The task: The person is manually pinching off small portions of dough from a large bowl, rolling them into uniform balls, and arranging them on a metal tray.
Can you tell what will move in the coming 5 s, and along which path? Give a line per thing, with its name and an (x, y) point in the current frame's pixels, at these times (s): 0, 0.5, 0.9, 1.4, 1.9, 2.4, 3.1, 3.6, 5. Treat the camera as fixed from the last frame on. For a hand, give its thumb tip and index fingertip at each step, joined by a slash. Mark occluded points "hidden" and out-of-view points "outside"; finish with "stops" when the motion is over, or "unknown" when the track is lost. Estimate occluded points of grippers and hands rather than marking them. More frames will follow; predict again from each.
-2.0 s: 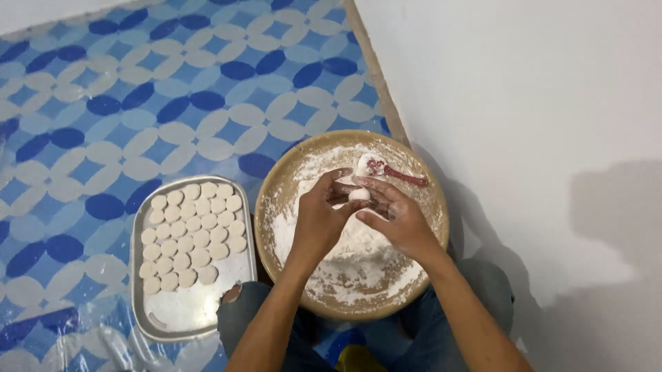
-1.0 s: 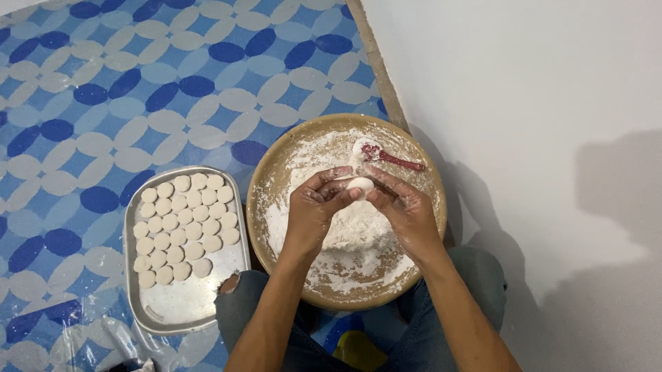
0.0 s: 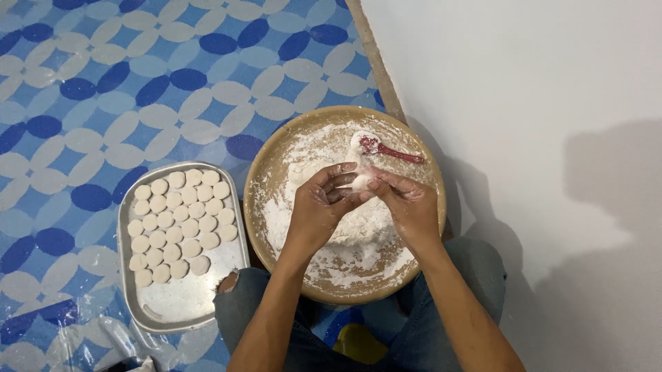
small white dough disc: (362, 183) (357, 179) (360, 188) (349, 175) (351, 180) (364, 188) (354, 186) (358, 184) (365, 176)
left hand: (368, 196)/(352, 167) (345, 173)/(348, 166) (358, 184)/(354, 174) (345, 172)/(341, 160) (351, 178)/(327, 156) (369, 193)/(361, 181) (352, 174)/(357, 177) (349, 178)/(358, 174) (325, 165)/(337, 170)
right hand: (373, 181)/(373, 168) (369, 184)/(371, 167) (370, 186)/(373, 165) (355, 197)/(363, 162) (358, 194)/(377, 154) (375, 179)/(377, 167) (363, 188)/(356, 167) (368, 182)/(364, 167) (374, 176)/(382, 159)

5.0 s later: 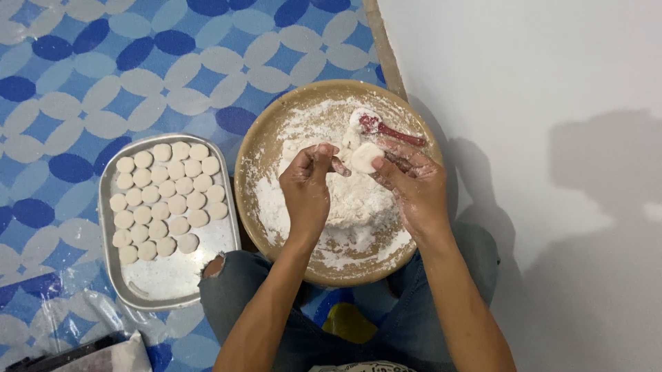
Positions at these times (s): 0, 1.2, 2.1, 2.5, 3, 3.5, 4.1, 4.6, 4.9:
small white dough disc: (366, 158) (361, 163) (359, 164) (355, 161) (355, 167) (362, 178) (361, 175) (356, 170) (367, 168)
left hand: (324, 145)/(336, 150) (341, 157)/(350, 145) (358, 164)/(349, 143) (353, 164)/(346, 148) (360, 168)/(346, 137) (370, 190)/(351, 135) (367, 189)/(357, 146) (360, 182)/(335, 133) (363, 181)/(340, 134)
right hand: (375, 159)/(384, 141) (369, 162)/(376, 149) (369, 160)/(375, 151) (366, 165)/(377, 150) (344, 192)/(358, 148) (345, 190)/(361, 158) (338, 207)/(367, 154) (365, 172)/(365, 149) (374, 170)/(374, 141)

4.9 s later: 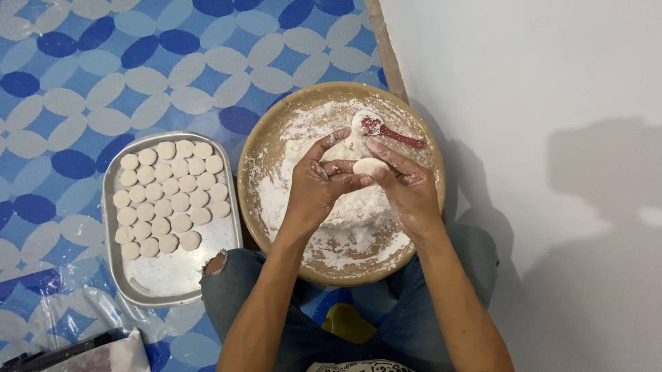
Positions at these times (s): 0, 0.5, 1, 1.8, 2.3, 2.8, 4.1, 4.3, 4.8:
small white dough disc: (370, 168) (364, 164) (372, 172) (361, 167) (366, 188) (353, 195) (348, 186) (357, 189) (357, 187)
left hand: (366, 181)/(344, 135) (364, 171)/(348, 141) (369, 172)/(347, 138) (362, 167)/(336, 135) (370, 189)/(321, 128) (358, 188)/(312, 123) (353, 189)/(340, 149) (369, 203)/(360, 144) (364, 189)/(360, 146)
right hand: (378, 170)/(378, 143) (375, 170)/(379, 152) (377, 159)/(382, 137) (407, 145)/(368, 140) (406, 149)/(362, 160) (348, 228)/(340, 173) (343, 217)/(359, 146) (346, 206)/(347, 170) (345, 218)/(353, 164)

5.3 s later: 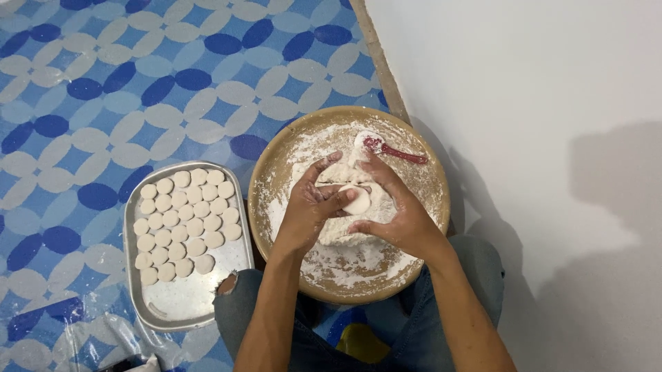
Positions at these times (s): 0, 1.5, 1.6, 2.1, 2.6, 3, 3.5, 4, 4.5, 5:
small white dough disc: (355, 199) (359, 191) (358, 190) (355, 186) (363, 185) (361, 186) (359, 188) (348, 182) (358, 185) (354, 184)
left hand: (354, 193)/(340, 157) (353, 183)/(352, 175) (354, 182)/(353, 172) (358, 183)/(355, 171) (361, 188)/(354, 178) (357, 185)/(350, 170) (359, 195)/(356, 181) (348, 181)/(341, 167) (359, 187)/(351, 172) (350, 181)/(347, 172)
right hand: (350, 230)/(359, 170) (347, 212)/(355, 163) (347, 213)/(356, 160) (357, 200)/(356, 175) (373, 182)/(376, 169) (373, 185)/(374, 168) (375, 185)/(375, 177) (364, 197)/(372, 174) (374, 184)/(379, 174) (365, 191)/(372, 171)

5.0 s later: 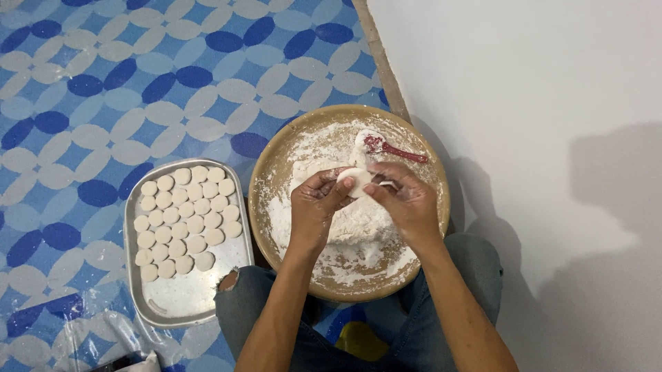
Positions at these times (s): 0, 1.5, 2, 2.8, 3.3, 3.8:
small white dough disc: (355, 182) (355, 189) (359, 187) (383, 177) (373, 180) (364, 186)
right hand: (366, 188)/(372, 169) (385, 187)/(377, 157) (364, 193)/(366, 176) (389, 173)/(395, 163) (382, 173)/(385, 161) (367, 184)/(371, 173)

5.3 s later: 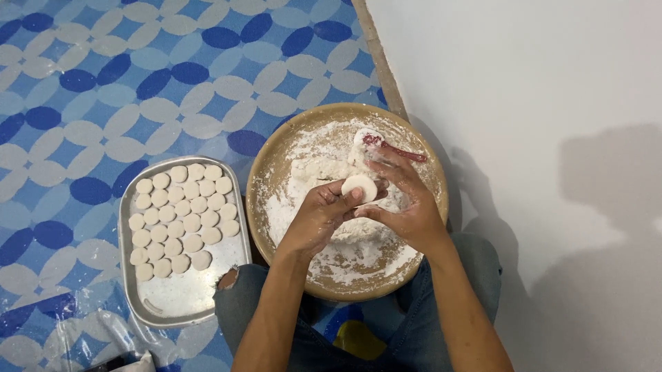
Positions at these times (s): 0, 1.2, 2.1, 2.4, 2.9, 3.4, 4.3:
small white dough disc: (359, 189) (363, 202) (362, 200) (364, 201) (363, 207) (371, 205) (368, 197)
left hand: (362, 188)/(372, 186) (371, 205)/(358, 163) (367, 209)/(350, 153) (366, 208)/(359, 160) (367, 218)/(355, 167) (373, 209)/(363, 163) (370, 203)/(360, 162)
right hand: (359, 215)/(372, 169) (380, 189)/(364, 175) (356, 230)/(363, 179) (354, 223)/(362, 181) (352, 242)/(352, 178) (353, 222)/(359, 186) (356, 220)/(367, 176)

